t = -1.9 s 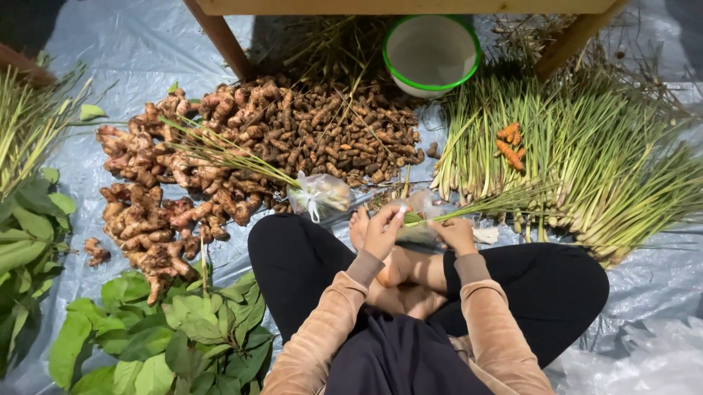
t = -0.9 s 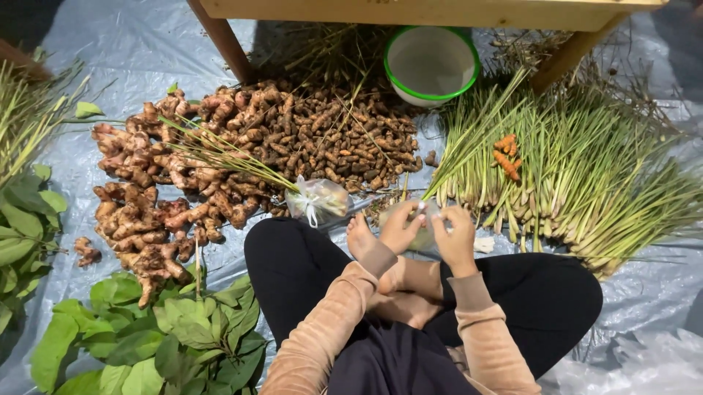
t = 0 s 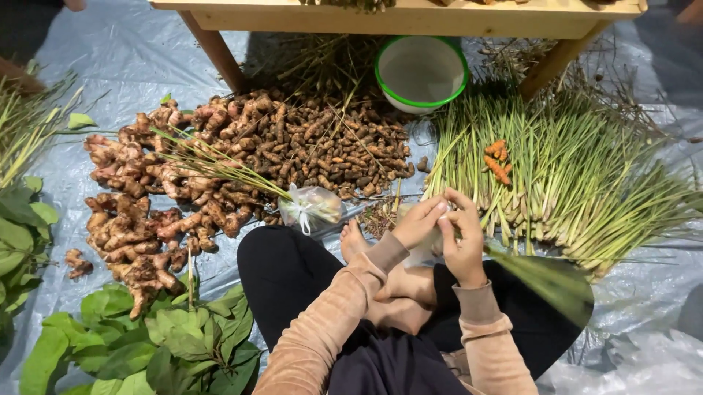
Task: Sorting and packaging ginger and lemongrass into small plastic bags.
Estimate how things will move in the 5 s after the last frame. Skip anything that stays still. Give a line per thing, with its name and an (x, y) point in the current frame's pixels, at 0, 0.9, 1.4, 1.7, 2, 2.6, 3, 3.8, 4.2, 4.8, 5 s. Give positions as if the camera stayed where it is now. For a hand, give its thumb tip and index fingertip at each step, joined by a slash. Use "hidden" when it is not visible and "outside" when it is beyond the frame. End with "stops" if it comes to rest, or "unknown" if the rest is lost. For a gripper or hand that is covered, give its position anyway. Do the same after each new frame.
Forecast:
clear bag of spices with lemongrass stalks: (423, 241) (428, 247) (419, 241) (417, 241) (414, 236) (417, 235) (415, 235) (411, 211) (324, 155) (305, 166) (302, 166)
left hand: (447, 202)/(454, 210) (428, 225)/(426, 222) (420, 226)/(415, 223) (415, 223)/(410, 221) (418, 231)/(412, 228) (423, 248)/(419, 237) (415, 272)/(412, 260) (379, 177)/(383, 183) (295, 142)/(302, 146) (277, 151)/(272, 149) (283, 150)/(273, 145)
right hand: (443, 215)/(440, 222) (434, 225)/(434, 230) (433, 232)/(437, 220) (428, 225)/(429, 236) (423, 224)/(421, 221) (443, 217)/(440, 215) (440, 206)/(438, 206) (401, 250)/(400, 248) (388, 256)/(385, 258) (391, 244)/(389, 247) (393, 243)/(390, 245)

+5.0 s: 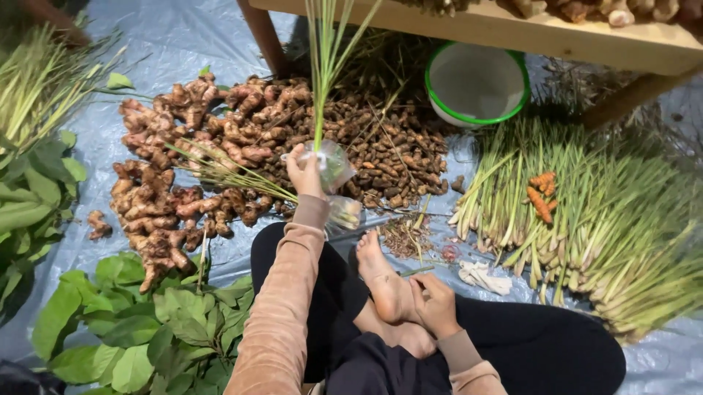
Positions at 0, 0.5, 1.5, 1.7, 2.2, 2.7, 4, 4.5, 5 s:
small clear plastic bag: hidden hidden hidden hidden hidden hidden outside (597, 279) (476, 257)
left hand: (313, 154)/(303, 147) (392, 236)/(358, 218) (444, 322)/(423, 312) (449, 337)/(435, 318) (460, 347)/(448, 323) (468, 328)/(441, 313) (439, 306)/(422, 295) (472, 260)/(473, 236) (449, 236)/(451, 233)
right hand: (414, 280)/(410, 281) (415, 289)/(420, 293) (464, 313)/(476, 326) (478, 332)/(490, 345) (494, 340)/(502, 361) (490, 256)/(489, 255) outside outside/(684, 294) (503, 293)/(503, 272)

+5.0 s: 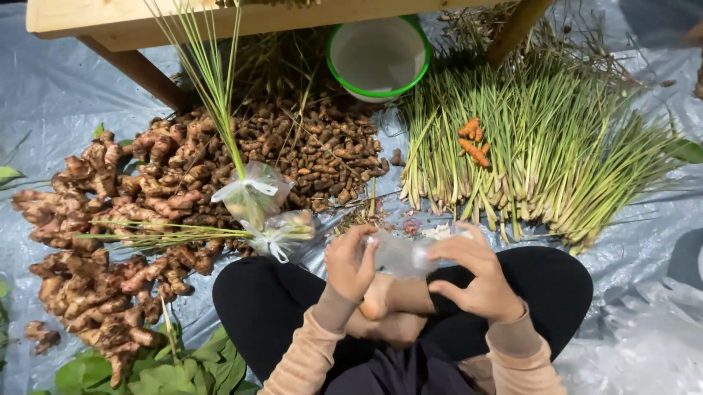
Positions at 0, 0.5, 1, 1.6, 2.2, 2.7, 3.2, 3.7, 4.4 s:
small clear plastic bag: (404, 255) (403, 240) (401, 245) (409, 256) (407, 232) (405, 226) (407, 222) (385, 244) (385, 243)
long orange turmeric root: (475, 153) (475, 153) (475, 153) (475, 153) (447, 151) (411, 222) (384, 228) (390, 248) hidden
left hand: (376, 240)/(379, 234) (385, 269)/(397, 244) (380, 259)/(387, 236) (388, 259)/(393, 244) (384, 231)/(387, 208) (403, 234)/(411, 211) (379, 237)/(382, 209) (360, 253)/(358, 235) (364, 243)/(360, 228)
right hand: (432, 287)/(429, 263) (401, 275)/(398, 236) (450, 221)/(440, 218) (475, 168)/(484, 167) (470, 169)/(474, 160) (424, 234)/(431, 229) (440, 219)/(434, 201) (413, 218)/(409, 209) outside

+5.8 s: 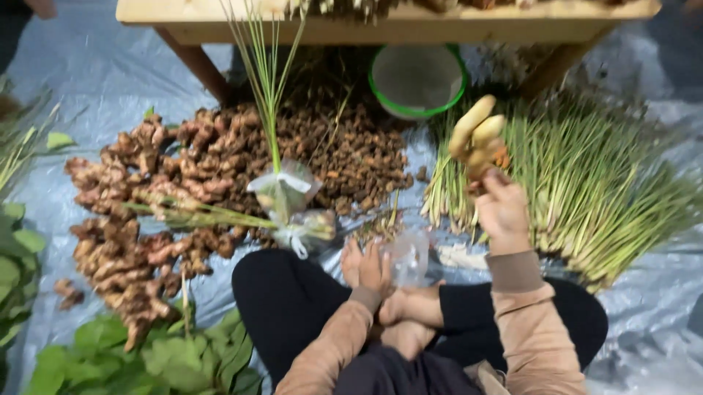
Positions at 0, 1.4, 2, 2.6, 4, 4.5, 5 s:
small clear plastic bag: (406, 257) (415, 252) (420, 243) (408, 248) (405, 253) stops
long orange turmeric root: hidden hidden (411, 256) (414, 242) hidden hidden hidden
pale yellow ginger piece: (478, 137) (400, 247) (404, 240) (393, 233) (392, 232) (392, 233) (395, 237)
reddish knobby galangal piece: hidden hidden hidden hidden outside outside (673, 30)
left hand: (385, 255)/(381, 241) (387, 264)/(390, 235) (397, 245)/(399, 225) (393, 251)/(392, 231) (391, 235)/(379, 223) (394, 236)/(383, 221) (392, 241)/(383, 227)
right hand: (486, 168)/(492, 166) (425, 264)/(425, 244) (429, 252)/(424, 239) (470, 210)/(467, 200) outside outside (673, 49)/(661, 44)

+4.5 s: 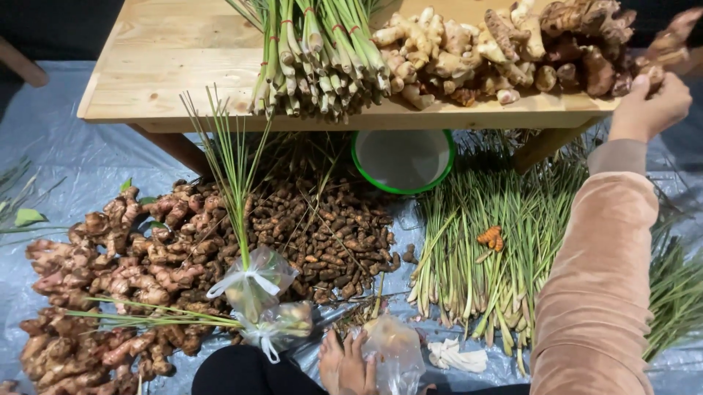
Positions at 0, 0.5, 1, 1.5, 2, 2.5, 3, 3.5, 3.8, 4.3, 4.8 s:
small clear plastic bag: (393, 353) (394, 357) (394, 366) (398, 375) (399, 378) (400, 372) (399, 371) (401, 381) stops
reddish knobby galangal piece: (662, 53) (674, 165) (540, 289) (408, 363) (399, 352) (397, 363) (396, 361) (405, 366) stops
left hand: (376, 355)/(364, 331) (374, 364)/(364, 340) outside/(356, 362) outside/(348, 371) outside/(352, 393) outside/(356, 393) outside outside outside outside outside
right hand: (650, 73)/(648, 92) (685, 211)/(669, 201) (559, 369)/(544, 354) outside outside (425, 390)/(432, 364) (422, 392)/(419, 372) outside/(463, 391) outside/(484, 388) outside/(483, 388) outside/(470, 392)

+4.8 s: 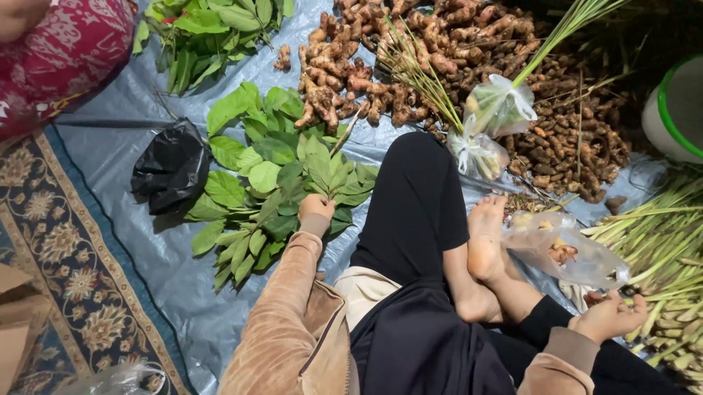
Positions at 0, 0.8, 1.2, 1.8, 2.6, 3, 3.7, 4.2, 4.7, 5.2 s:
small clear plastic bag: (561, 251) (561, 251) (561, 251) (561, 251) (561, 251) (561, 251) (561, 251) (561, 251) (569, 235) (562, 238)
sprig of green leaves: (330, 173) (348, 155) (337, 144) (476, 183) (511, 186) (493, 198) (547, 210) (611, 269) (608, 258) hidden
small sprig of broad green leaves: hidden hidden hidden hidden (437, 161) (433, 190) (377, 193) (351, 192) stops
left hand: (333, 202)/(326, 214) (325, 172)/(323, 180) (324, 166)/(317, 179) (458, 210)/(457, 219) (460, 201)/(464, 216) (450, 207)/(457, 207) (364, 189)/(363, 184) (419, 195)/(425, 184) (568, 251)/(560, 241) (570, 236)/(576, 235)
right hand: (618, 297)/(635, 298) (618, 297)/(631, 294) (615, 297)/(627, 292) (458, 232)/(467, 218) (482, 226)/(481, 229) (460, 233)/(471, 217) (512, 229)/(515, 229) (592, 265)/(602, 263) (571, 253)/(581, 245) (551, 252)/(550, 253)

